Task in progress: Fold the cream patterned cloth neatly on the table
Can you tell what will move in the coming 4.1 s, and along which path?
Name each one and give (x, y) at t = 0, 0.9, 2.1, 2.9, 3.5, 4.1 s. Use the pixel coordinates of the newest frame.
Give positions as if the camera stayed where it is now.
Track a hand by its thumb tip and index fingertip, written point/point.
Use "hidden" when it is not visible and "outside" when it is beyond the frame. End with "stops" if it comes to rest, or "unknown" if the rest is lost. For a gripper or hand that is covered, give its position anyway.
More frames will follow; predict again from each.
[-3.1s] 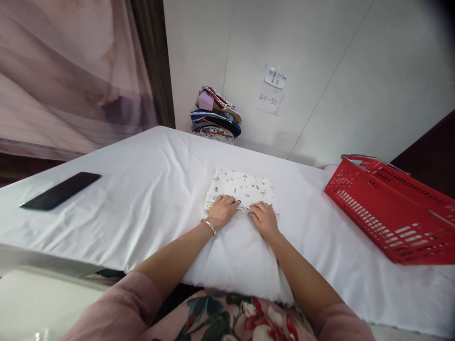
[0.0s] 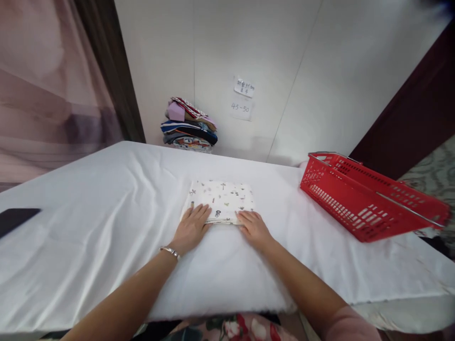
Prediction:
folded cream patterned cloth: (220, 201) (222, 201) (236, 207) (233, 209) (229, 205) (232, 202)
left hand: (209, 223)/(213, 210) (209, 219)/(211, 210) (222, 236)/(227, 228) (205, 198)/(197, 193) (207, 183)/(200, 180) (202, 206)/(195, 200)
right hand: (242, 226)/(236, 216) (257, 213)/(258, 209) (270, 211)/(271, 208) (245, 201)/(247, 194) (242, 199)/(243, 193) (221, 212)/(218, 203)

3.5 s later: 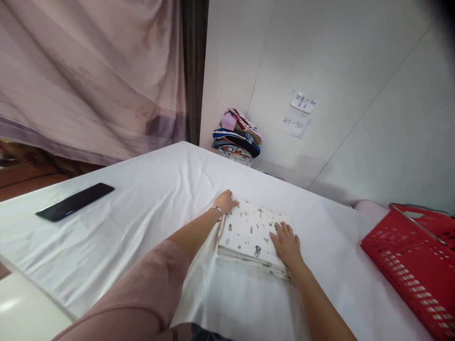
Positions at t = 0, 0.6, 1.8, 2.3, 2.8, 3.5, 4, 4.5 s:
left hand: (239, 202)/(233, 196) (228, 229)/(223, 217) (216, 253)/(217, 258) (221, 262)/(218, 260) (219, 259)/(219, 261) (217, 255)/(218, 258) (224, 244)/(220, 239) (224, 243)/(220, 236)
right hand: (274, 235)/(277, 225) (247, 246)/(245, 231) (226, 255)/(223, 250) (231, 251)/(228, 251) (231, 251)/(227, 251) (232, 256)/(223, 253) (227, 265)/(217, 257) (280, 252)/(278, 240)

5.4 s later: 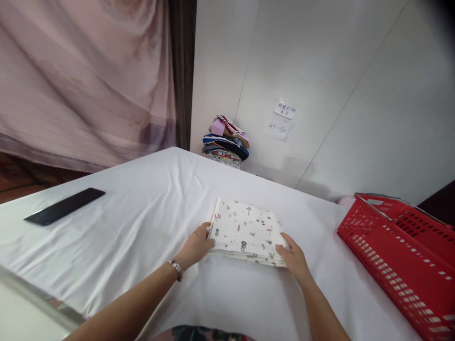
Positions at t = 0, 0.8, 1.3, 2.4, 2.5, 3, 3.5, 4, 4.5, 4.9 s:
folded cream patterned cloth: (247, 231) (245, 229) (245, 229) (243, 238) (243, 238) (259, 240) (262, 240) (261, 241) (259, 243) (254, 214)
left hand: (211, 240)/(212, 226) (235, 238)/(231, 224) (233, 230)/(230, 216) (221, 224)/(211, 215) (220, 226)/(209, 216) (231, 254)/(227, 233) (224, 231)/(225, 218) (223, 215)/(231, 210) (238, 218)/(234, 214) (229, 206)/(225, 206)
right hand: (278, 245)/(280, 235) (253, 240)/(255, 230) (257, 226)/(260, 216) (276, 253)/(279, 239) (276, 253)/(279, 240) (293, 240)/(297, 230) (244, 256)/(244, 238) (249, 272)/(248, 250) (289, 243)/(292, 240) (277, 202)/(280, 197)

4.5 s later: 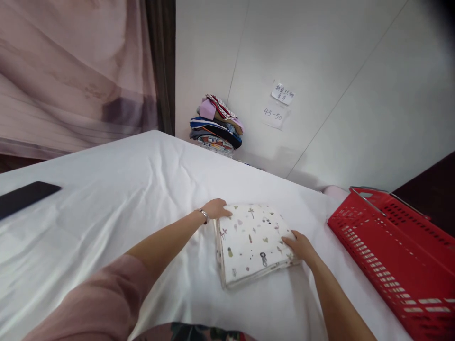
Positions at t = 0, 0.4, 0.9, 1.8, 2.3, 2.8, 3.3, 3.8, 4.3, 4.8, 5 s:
folded cream patterned cloth: (255, 241) (249, 210) (245, 209) (242, 212) stops
left hand: (232, 214)/(227, 210) (222, 202)/(217, 201) (210, 212)/(212, 200) (214, 215)/(219, 209) (226, 226)/(229, 225) (228, 226)/(231, 225) (225, 224)/(227, 225) (227, 223)/(224, 227) (228, 222)/(227, 224) (228, 228)/(230, 227) (227, 227)/(230, 229)
right hand: (284, 238)/(286, 235) (273, 197)/(275, 191) (241, 237)/(239, 228) (240, 233)/(237, 233) (241, 234)/(237, 234) (243, 231)/(238, 234) (241, 232)/(237, 229) (242, 232)/(237, 228) (237, 234)/(235, 230) (242, 232)/(237, 232) (238, 234)/(236, 232)

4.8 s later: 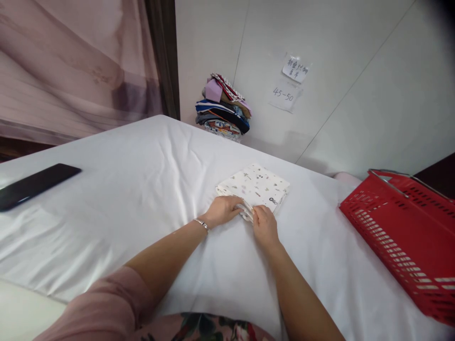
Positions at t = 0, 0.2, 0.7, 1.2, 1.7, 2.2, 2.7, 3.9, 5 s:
left hand: (241, 208)/(243, 207) (240, 207)/(242, 209) (240, 203)/(241, 201) (240, 200)/(239, 200) (233, 195)/(233, 198) (226, 191)/(228, 194) (233, 198)/(237, 197) stops
right hand: (255, 212)/(250, 212) (251, 213)/(249, 212) (253, 213)/(249, 213) (250, 217)/(245, 209) (261, 232)/(248, 217) (245, 224)/(241, 208) (231, 225)/(234, 206) (246, 215)/(250, 202) (267, 189)/(271, 185)

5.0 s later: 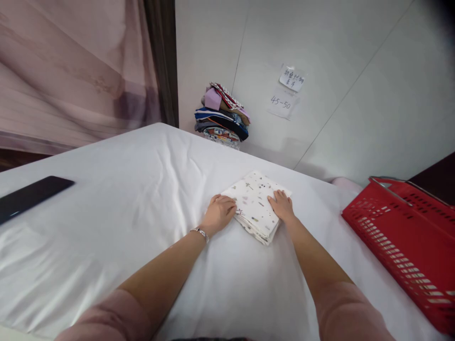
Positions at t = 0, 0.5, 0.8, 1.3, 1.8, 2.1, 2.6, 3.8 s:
left hand: (236, 207)/(238, 210) (236, 206)/(239, 209) (230, 201)/(230, 196) (237, 207)/(231, 216) (242, 218)/(238, 219) (236, 215)/(235, 219) (234, 215)/(235, 218) (242, 224)/(241, 218)
right hand: (269, 198)/(273, 193) (267, 227)/(269, 218) (261, 231)/(265, 220) (283, 237)/(279, 227) (260, 244)/(259, 225) (272, 249)/(270, 231) (238, 238)/(240, 217) (263, 245)/(258, 229)

